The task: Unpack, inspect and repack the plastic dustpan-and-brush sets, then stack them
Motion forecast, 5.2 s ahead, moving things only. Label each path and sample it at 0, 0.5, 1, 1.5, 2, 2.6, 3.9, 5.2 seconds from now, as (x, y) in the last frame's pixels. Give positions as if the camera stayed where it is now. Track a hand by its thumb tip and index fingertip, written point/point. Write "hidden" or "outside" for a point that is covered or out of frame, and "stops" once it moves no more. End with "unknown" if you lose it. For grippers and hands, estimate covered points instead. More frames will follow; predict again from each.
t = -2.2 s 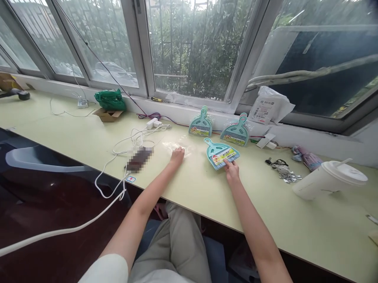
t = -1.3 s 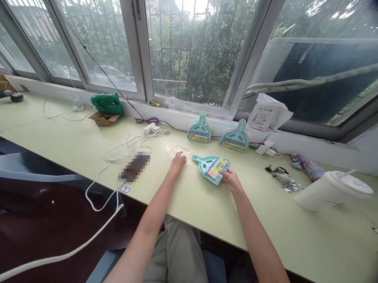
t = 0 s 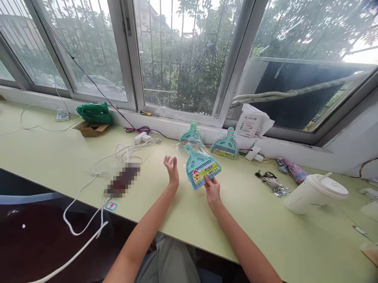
teal dustpan-and-brush set with label: (200, 167) (207, 166) (209, 164) (204, 167) (204, 169) (207, 168) (210, 166) (206, 165)
clear plastic bag: (195, 153) (206, 157) (208, 153) (201, 160) (200, 164) (205, 163) stops
left hand: (176, 159)/(170, 156) (202, 172)/(203, 168) (201, 169)/(198, 165) (198, 171)/(196, 170) (199, 176)/(203, 174) (200, 178)/(207, 175) (195, 165)/(182, 157) (201, 173)/(198, 166)
right hand: (205, 176)/(207, 173) (209, 176)/(212, 174) (211, 173)/(212, 170) (206, 174)/(208, 173) (207, 175)/(208, 174) (210, 176)/(211, 175) (213, 173)/(215, 171) (210, 172)/(211, 170)

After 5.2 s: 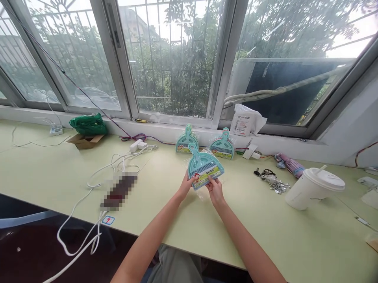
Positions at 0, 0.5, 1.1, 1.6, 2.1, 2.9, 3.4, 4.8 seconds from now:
teal dustpan-and-brush set with label: (204, 167) (200, 168) (196, 171) (203, 172) (195, 160) (188, 142) stops
clear plastic bag: (204, 165) (200, 169) (196, 171) (203, 172) (195, 160) (188, 143) stops
teal dustpan: (222, 146) (222, 146) (222, 146) (222, 146) (222, 146) (222, 146) (221, 143) (201, 168)
teal brush with blue bristles: (221, 149) (221, 149) (221, 149) (221, 149) (221, 149) (221, 149) (221, 145) (202, 170)
clear plastic bag: (222, 147) (222, 147) (222, 147) (222, 147) (222, 147) (222, 147) (221, 144) (200, 170)
colorful paper label card: (222, 155) (222, 155) (222, 155) (222, 155) (222, 155) (222, 155) hidden (206, 178)
left hand: (199, 176)/(196, 169) (194, 175)/(193, 169) (191, 177)/(193, 176) (196, 176)/(191, 168) (184, 165)/(184, 165) (179, 147)/(177, 141) (174, 145)/(170, 142) (196, 175)/(192, 167)
right hand: (208, 175)/(209, 172) (214, 173)/(212, 175) (210, 178)/(208, 177) (214, 178)/(215, 173) (205, 167)/(209, 166) (195, 150)/(200, 141) (218, 147)/(226, 144) (209, 180)/(208, 185)

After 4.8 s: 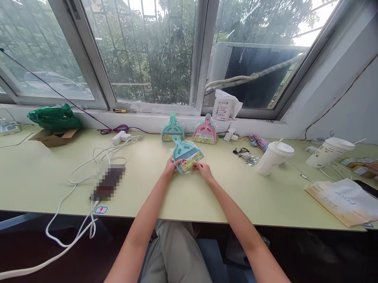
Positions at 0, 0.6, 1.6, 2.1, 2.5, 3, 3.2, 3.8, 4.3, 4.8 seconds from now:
teal dustpan: (187, 153) (189, 159) (194, 160) (192, 160) (170, 165) (178, 172) (172, 172) stops
teal brush with blue bristles: (188, 155) (191, 160) (196, 161) (192, 162) (170, 167) (179, 174) (172, 174) stops
clear plastic bag: (186, 155) (183, 159) (164, 153) (137, 149) stops
colorful paper label card: (191, 161) (198, 164) (206, 163) (205, 164) (231, 161) (234, 157) (229, 156) (226, 161) (228, 165) (243, 163)
left hand: (183, 159)/(179, 153) (174, 152)/(177, 154) (159, 145)/(154, 145) (187, 156)/(186, 155) (165, 155)/(166, 157) (174, 160)/(176, 163) (165, 161)/(167, 165) (160, 162)/(162, 164) stops
right hand: (195, 162)/(194, 167) (198, 161)/(202, 158) (206, 160)/(208, 158) (205, 160)/(207, 159) (241, 157)/(240, 163) (190, 158)/(188, 154) (225, 155)/(227, 151) (233, 166)/(232, 163) (240, 157)/(241, 154) (217, 156)/(215, 152)

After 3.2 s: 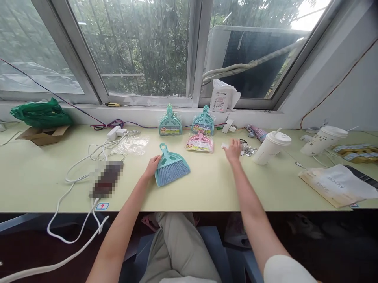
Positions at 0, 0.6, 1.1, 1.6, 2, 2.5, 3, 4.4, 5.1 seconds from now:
teal dustpan: (171, 166) (168, 164) (168, 165) (170, 166) (181, 164) (178, 167) (162, 153) (161, 162) (161, 162)
teal brush with blue bristles: (171, 168) (169, 166) (169, 167) (171, 168) (181, 167) (181, 168) (183, 171) (218, 178) (218, 178)
colorful paper label card: (228, 148) (224, 153) (226, 157) (242, 155) (242, 155) (242, 155) (242, 155) hidden (238, 152)
left hand: (164, 155)/(165, 159) (159, 156)/(161, 158) (158, 157)/(161, 159) (161, 157)/(164, 158) (174, 156)/(175, 153) (175, 155)/(177, 151) (154, 148)/(155, 144) (144, 153)/(148, 151) (146, 153)/(151, 151)
right hand: (223, 148)/(225, 143) (232, 158)/(230, 155) (238, 149)/(238, 146) (216, 149)/(213, 144) (178, 158)/(182, 156) (183, 155)/(183, 159) (186, 158)/(187, 161) unknown

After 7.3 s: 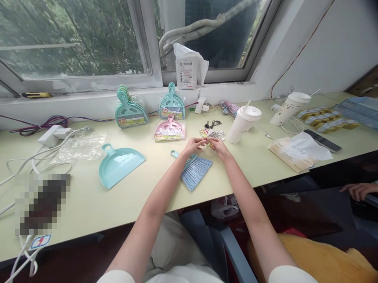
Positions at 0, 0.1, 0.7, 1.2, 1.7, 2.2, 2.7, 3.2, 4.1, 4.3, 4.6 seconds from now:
small silver metal piece: (207, 141) (207, 142) (205, 142) (203, 143) (201, 141) (201, 141) (201, 143) (198, 143) (199, 138) (202, 140) (202, 140)
left hand: (208, 142)/(209, 143) (208, 142)/(209, 143) (209, 142)/(207, 142) (206, 141)/(206, 142) (204, 140)/(205, 140) (201, 140)/(205, 139) (195, 141)/(197, 141) (197, 144)/(199, 142) (198, 138)/(197, 137) (203, 143)/(201, 138) (203, 142)/(203, 143)

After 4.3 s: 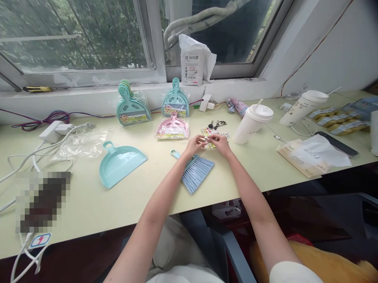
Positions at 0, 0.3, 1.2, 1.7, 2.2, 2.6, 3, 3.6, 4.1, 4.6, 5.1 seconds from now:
left hand: (207, 143)/(206, 137) (208, 142)/(208, 142) (206, 145)/(207, 141) (209, 146)/(208, 141) (207, 144)/(208, 146) (208, 144)/(207, 144) (206, 145)/(206, 142) (206, 142)/(205, 143) (205, 141)/(205, 142) (205, 139)/(204, 141) (208, 139)/(209, 137)
right hand: (208, 139)/(207, 138) (208, 138)/(208, 138) (215, 133)/(211, 136) (212, 134)/(209, 137) (213, 136)/(210, 136) (217, 135)/(213, 136) (218, 134)/(214, 134) (219, 134)/(216, 134) (211, 143)/(210, 138) (209, 141)/(210, 138) (209, 139)/(209, 138)

